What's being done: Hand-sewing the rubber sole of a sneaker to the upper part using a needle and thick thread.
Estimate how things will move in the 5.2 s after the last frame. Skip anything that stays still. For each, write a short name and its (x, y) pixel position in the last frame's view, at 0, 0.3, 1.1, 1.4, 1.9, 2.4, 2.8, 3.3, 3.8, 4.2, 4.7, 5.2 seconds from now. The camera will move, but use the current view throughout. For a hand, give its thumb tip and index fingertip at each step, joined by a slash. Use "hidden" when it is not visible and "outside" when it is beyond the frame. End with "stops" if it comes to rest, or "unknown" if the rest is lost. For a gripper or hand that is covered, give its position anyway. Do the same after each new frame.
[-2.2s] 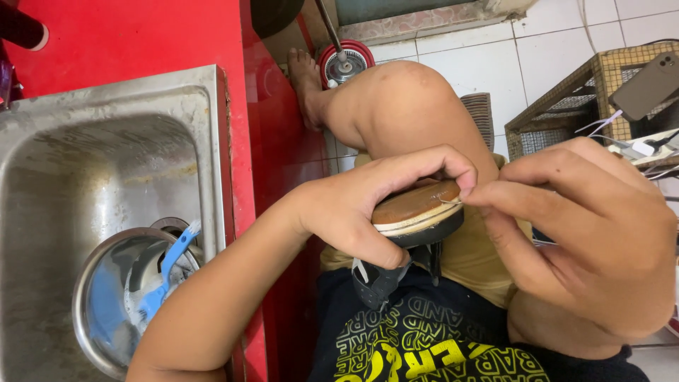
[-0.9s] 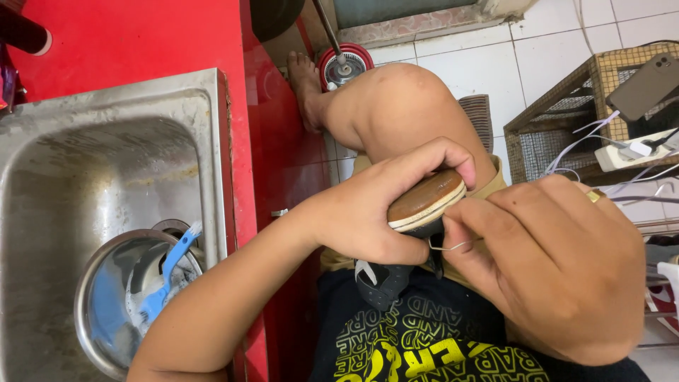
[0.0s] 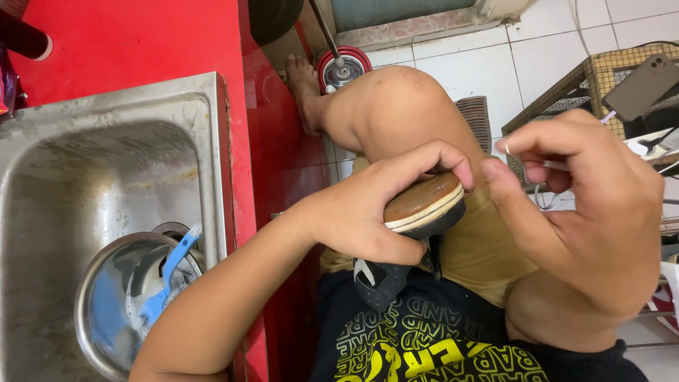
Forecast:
white-handled needle with thread: (520, 158) (478, 178) (636, 313) (563, 326) (571, 323) (576, 332) (563, 326) (565, 325) (550, 254) (513, 165) (450, 209) (440, 210)
left hand: (417, 252)/(465, 188) (416, 249)/(463, 181) (415, 246)/(465, 183) (415, 246)/(464, 182) (413, 245)/(463, 182) (414, 246)/(463, 184) (413, 245)/(463, 183) (415, 243)/(466, 182) (443, 242)/(468, 179) (440, 182)/(466, 171) (426, 169)/(460, 179) (426, 171)/(460, 178)
right hand: (493, 160)/(514, 151) (442, 224)/(465, 176) outside outside (672, 307)/(650, 314) (660, 295)/(636, 295) (661, 290)/(638, 288) outside/(664, 289) (566, 259)/(618, 269) (538, 189)/(531, 167) (480, 211)/(463, 205) (470, 211)/(454, 207)

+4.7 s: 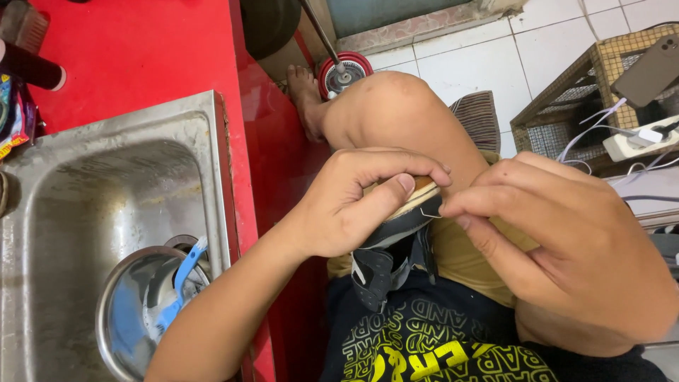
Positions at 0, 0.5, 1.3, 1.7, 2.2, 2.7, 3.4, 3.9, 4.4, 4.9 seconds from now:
white-handled needle with thread: (433, 215) (423, 217) (423, 215) (423, 216) (431, 198) (424, 216) (423, 214) (422, 204) (447, 187) (422, 214)
right hand: (463, 216)/(446, 211) (453, 217)/(437, 213) (453, 212)/(438, 212) (453, 213)/(439, 213) (466, 196)/(448, 199) (456, 215)/(440, 210) (453, 207)/(438, 210) (458, 193)/(439, 200) (481, 180)/(464, 187) (452, 208)/(438, 212)

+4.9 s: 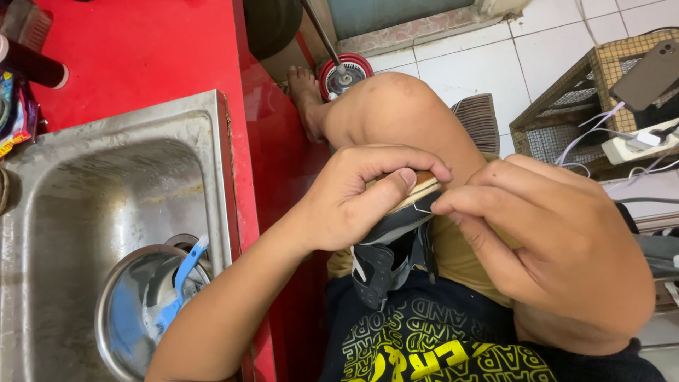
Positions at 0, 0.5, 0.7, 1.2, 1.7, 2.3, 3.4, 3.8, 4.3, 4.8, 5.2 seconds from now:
white-handled needle with thread: (425, 211) (424, 208) (425, 205) (438, 195) (425, 209) stops
right hand: (455, 205)/(441, 209) (454, 199)/(440, 205) (459, 194)/(441, 201) (469, 187)/(451, 192) (455, 199)/(442, 205) (454, 201)/(443, 207) (459, 196)/(443, 204) (461, 192)/(444, 202) (460, 199)/(446, 207) stops

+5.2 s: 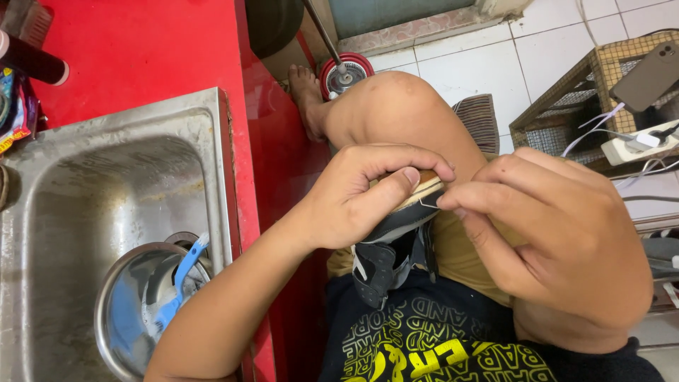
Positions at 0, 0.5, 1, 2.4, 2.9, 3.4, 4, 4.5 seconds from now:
white-handled needle with thread: (431, 206) (428, 207) (432, 209) (427, 208) (429, 204) (440, 194) (458, 193) (467, 189)
left hand: (412, 171)/(449, 179) (412, 169)/(447, 178) (413, 170)/(449, 178) (413, 170)/(449, 178) (412, 167)/(448, 176) (440, 200)/(453, 179) (440, 196)/(440, 201) (433, 210)/(425, 211)
right hand: (460, 196)/(447, 202) (457, 197)/(444, 204) (465, 200)/(452, 203) (457, 196)/(445, 205) (457, 190)/(445, 199) (471, 183)/(456, 192) (480, 187)/(477, 193) (496, 183)/(490, 186)

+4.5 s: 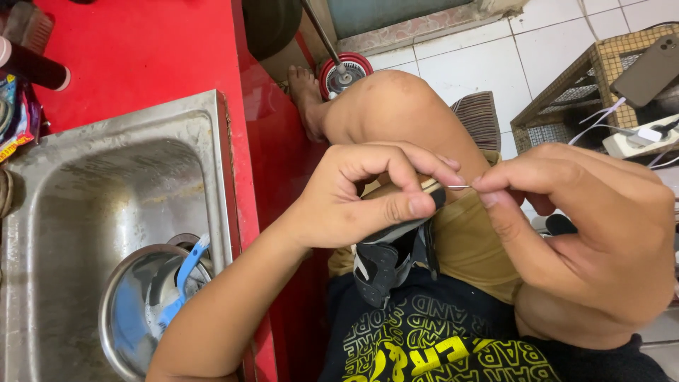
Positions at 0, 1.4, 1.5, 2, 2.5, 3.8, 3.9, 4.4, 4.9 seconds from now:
white-handled needle with thread: (462, 187) (437, 196) (434, 196) (425, 193) (424, 195) (423, 195) (424, 196) (429, 196) (435, 198)
left hand: (427, 207)/(420, 209) (414, 163)/(439, 179) (415, 164)/(438, 178) (415, 164)/(437, 177) (417, 162)/(438, 175) (417, 161)/(439, 173) (418, 161)/(439, 174) (420, 159)/(447, 170) (418, 160)/(445, 160)
right hand: (490, 180)/(485, 183) (466, 188)/(459, 191) (461, 188)/(454, 191) (452, 190)/(446, 192) (454, 188)/(442, 192) (463, 182)/(441, 195) (465, 180)/(441, 196) (483, 183)/(447, 194) (470, 188)/(455, 197)

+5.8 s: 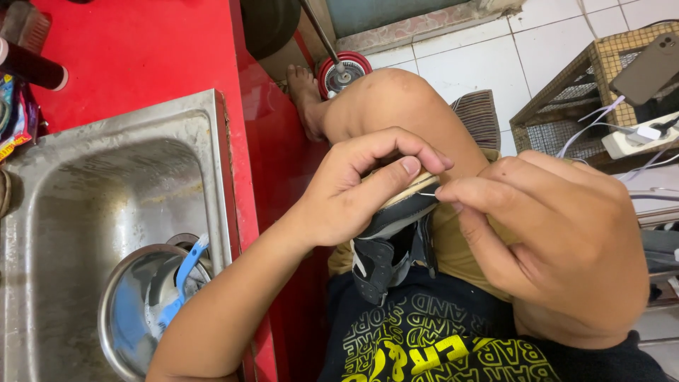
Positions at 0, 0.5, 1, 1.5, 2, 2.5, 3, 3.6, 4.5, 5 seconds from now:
white-handled needle with thread: (429, 194) (425, 193) (423, 198) (442, 181) (423, 200) (423, 198) (430, 185) (432, 194) (438, 189) (438, 189)
right hand: (466, 182)/(450, 192) (457, 186)/(444, 192) (464, 185)/(439, 200) (480, 176)/(457, 183) (456, 192)/(440, 200) (455, 188)/(440, 199) (457, 193)/(444, 179) (454, 206)/(436, 188) (454, 199)/(444, 184) (454, 199)/(444, 184)

